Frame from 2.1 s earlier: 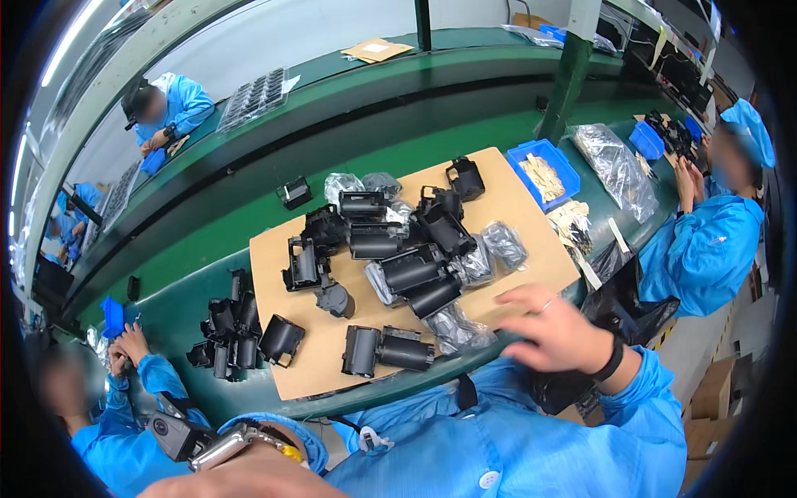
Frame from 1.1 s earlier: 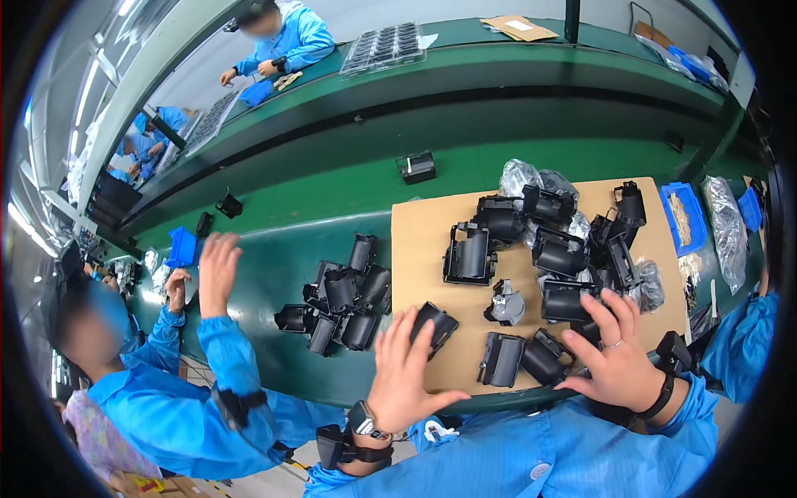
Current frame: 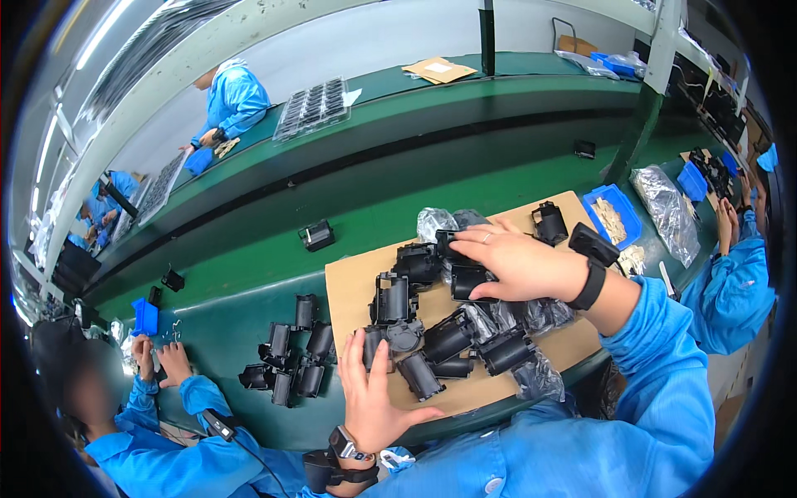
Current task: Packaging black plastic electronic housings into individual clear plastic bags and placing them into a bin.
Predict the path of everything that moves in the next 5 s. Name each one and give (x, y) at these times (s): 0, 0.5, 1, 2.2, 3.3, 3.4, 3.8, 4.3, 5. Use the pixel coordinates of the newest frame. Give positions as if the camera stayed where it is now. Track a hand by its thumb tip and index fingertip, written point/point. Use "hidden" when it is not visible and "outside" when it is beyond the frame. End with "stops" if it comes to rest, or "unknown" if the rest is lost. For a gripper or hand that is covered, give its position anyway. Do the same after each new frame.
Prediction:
black housing in shiny clear bag: (435, 225) (435, 225) (439, 243) (496, 211) (515, 240) (518, 266) (479, 276) (447, 278) (542, 252)
black plastic housing, originally bagged: (470, 220) (470, 220) (437, 214) (433, 277) (439, 318) (449, 329) (457, 341) (423, 332) (464, 342)
left hand: (440, 413)/(386, 346) (464, 331)/(452, 273) (461, 342)/(448, 310) (450, 296)/(440, 262) (421, 329)/(456, 287) (442, 346)/(461, 291) (452, 378)/(473, 281) (396, 356)/(420, 284) (450, 351)/(494, 296)
right hand: (477, 291)/(459, 252) (476, 311)/(452, 302) (466, 257)/(425, 235) (507, 248)/(482, 221) (519, 228)/(514, 237) (516, 226)/(502, 240) (491, 244)/(491, 236) (481, 332)/(458, 261) (557, 237)/(542, 231)

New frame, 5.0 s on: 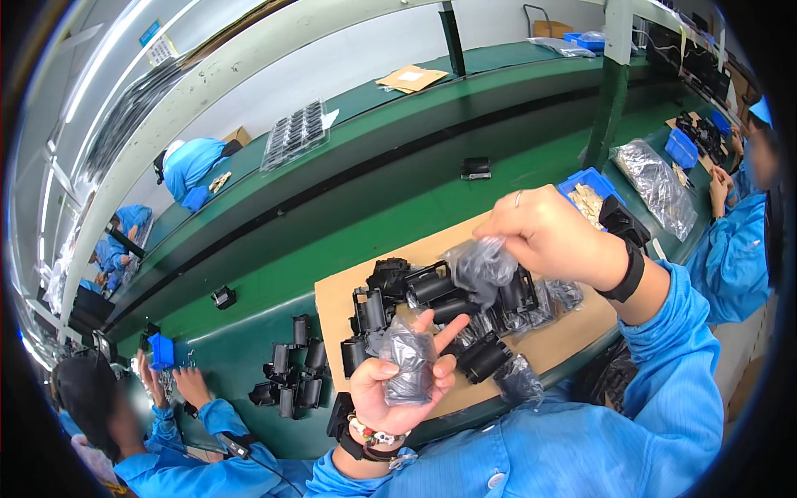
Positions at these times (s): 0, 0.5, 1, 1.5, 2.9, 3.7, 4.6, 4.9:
black plastic housing, originally bagged: (403, 364) (411, 339) (436, 349) (455, 317) (540, 262) (569, 219) hidden hidden
bunch of empty clear plastic bags: hidden (487, 249) (459, 314) (495, 313) (573, 299) (586, 195) (525, 230) (532, 234)
black plastic housing: hidden hidden hidden hidden hidden (525, 277) (473, 263) (477, 264)
left hand: (385, 373)/(440, 314) (381, 340)/(423, 309) (399, 329)/(442, 315) (467, 347)/(450, 298) (508, 280)/(517, 260) (519, 285)/(516, 237) (464, 311)/(475, 251) (468, 312)/(481, 262)
right hand: (502, 247)/(484, 243) (503, 215)/(497, 216) (465, 353)/(439, 342) (465, 296)/(474, 295) (561, 305)/(543, 268) (579, 210)/(587, 219) (526, 236)/(512, 228) (537, 235)/(512, 229)

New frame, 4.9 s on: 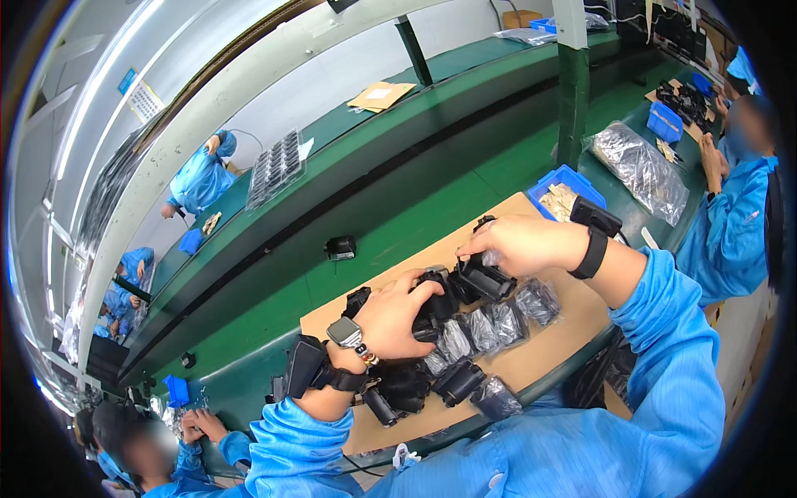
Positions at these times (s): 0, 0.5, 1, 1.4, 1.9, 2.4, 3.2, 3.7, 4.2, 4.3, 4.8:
black housing in clear bag: hidden hidden (425, 273) (429, 261) (413, 270) (426, 287) (429, 298) (434, 353) hidden hidden hidden
black housing in clear bag: hidden hidden hidden (398, 278) (397, 317) (396, 332) (393, 356) (371, 315) (389, 304) (407, 303) hidden
bunch of empty clear plastic bags: (492, 258) (419, 273) (424, 252) (451, 228) (432, 223) (441, 235) (457, 256) (452, 320) (453, 338) (461, 328) (505, 270)
black plastic housing: (436, 296) (421, 314) (409, 328) hidden hidden hidden hidden hidden hidden hidden hidden
black plastic housing: (486, 278) (489, 297) (489, 297) (489, 297) (489, 297) hidden hidden hidden hidden hidden hidden
left hand: (430, 346)/(439, 294) (428, 340)/(432, 286) (382, 302)/(388, 298) (378, 272)/(377, 270) (366, 259)/(391, 267) (390, 308)/(401, 289) (360, 313)/(385, 305) (335, 309)/(346, 293) (379, 330)/(364, 297) (389, 334)/(366, 299) (505, 420)/(527, 404)
right hand: (498, 258)/(470, 255) (438, 279)/(431, 277) (434, 258)/(433, 261) (453, 244)/(447, 246) (422, 239)/(416, 236) (416, 307)/(387, 285) (438, 258)/(430, 255) (432, 309)/(402, 305) (418, 284)/(419, 277) (416, 272)/(417, 266) (515, 149)/(488, 144)

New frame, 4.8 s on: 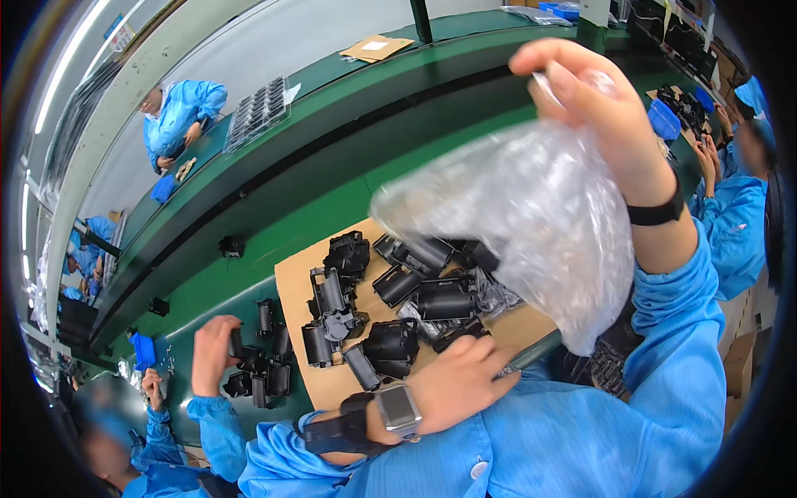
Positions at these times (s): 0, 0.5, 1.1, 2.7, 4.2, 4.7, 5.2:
black housing in clear bag: (426, 327) (426, 327) (426, 327) (412, 325) (422, 288) (440, 239) (494, 182)
bunch of empty clear plastic bags: (529, 218) (605, 279) (576, 271) (527, 248) (514, 220) (494, 293) (543, 243)
left hand: (493, 394)/(516, 378) (485, 372)/(506, 331) (478, 402)/(483, 397) (392, 313)/(387, 311) (408, 281)/(405, 252) (423, 228)/(425, 203) (456, 316)/(453, 269)
right hand: (559, 84)/(522, 78) (596, 227)/(630, 218) (577, 235)/(619, 220) (548, 208)/(547, 196) (514, 168)/(514, 163) (453, 240)/(459, 223) (512, 187)/(521, 177)

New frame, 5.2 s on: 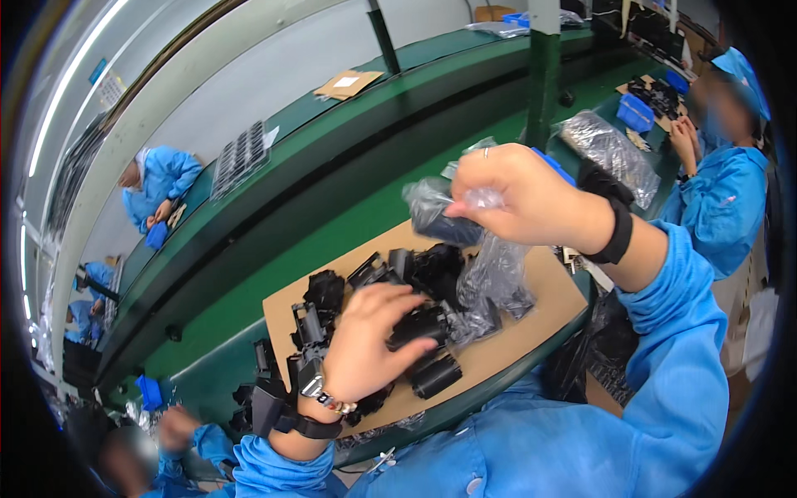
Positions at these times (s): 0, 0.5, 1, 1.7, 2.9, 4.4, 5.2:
black housing in clear bag: (442, 214) (443, 251) (426, 239) (387, 244) hidden hidden hidden
black housing in clear bag: hidden (413, 335) (413, 335) (413, 335) (391, 345) hidden (362, 294)
bunch of empty clear plastic bags: (494, 268) (488, 265) (462, 271) (438, 266) (471, 223) (440, 303) (454, 308)
left hand: (425, 344)/(416, 300) (365, 364)/(359, 354) (362, 347)/(354, 319) (326, 317)/(321, 292) (374, 329)/(384, 322) (379, 318)/(384, 313) (348, 303)/(331, 278)
right hand: (457, 218)/(466, 206) (459, 218)/(465, 213) (436, 219)/(453, 220) (419, 209)/(422, 204) (505, 133)/(499, 130) (423, 220)/(420, 222) (462, 258)/(433, 263)

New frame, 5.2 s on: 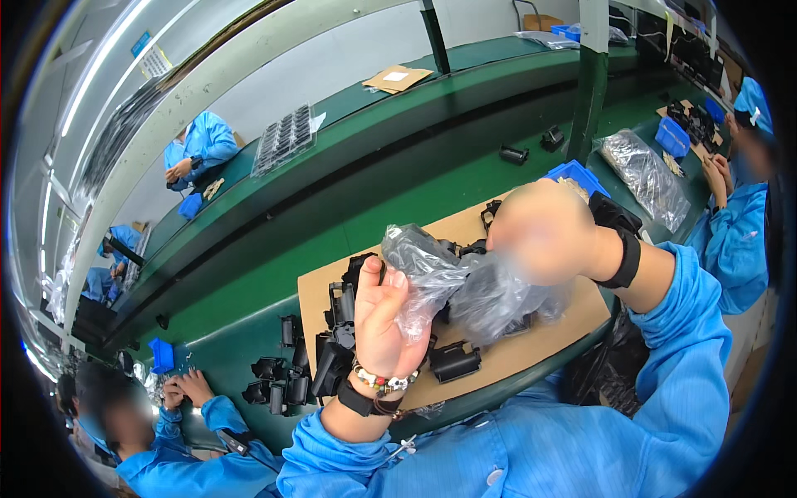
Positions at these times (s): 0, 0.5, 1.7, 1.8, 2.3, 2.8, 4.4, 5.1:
black housing in clear bag: (488, 319) (488, 319) (488, 319) (488, 319) (463, 317) (432, 314) hidden hidden
black housing in clear bag: (512, 316) (512, 316) (512, 316) (512, 316) (512, 316) hidden (519, 317) (474, 307)
bunch of empty clear plastic bags: (504, 296) (525, 311) (513, 241) (511, 217) (528, 214) (490, 278) (584, 150) (534, 257)
left hand: (403, 282)/(389, 257) (438, 311)/(398, 278) (464, 336)/(453, 330) (470, 344)/(467, 339) (479, 334)/(485, 327) (398, 295)/(401, 292) (503, 347)/(510, 333) (453, 295)/(448, 290)
right hand: (516, 250)/(491, 252) (459, 285)/(447, 256) (496, 191)/(509, 184) (513, 164)/(526, 163) (549, 151)/(562, 157) (489, 280)/(482, 255) (629, 126)/(636, 131) (547, 305)/(537, 281)

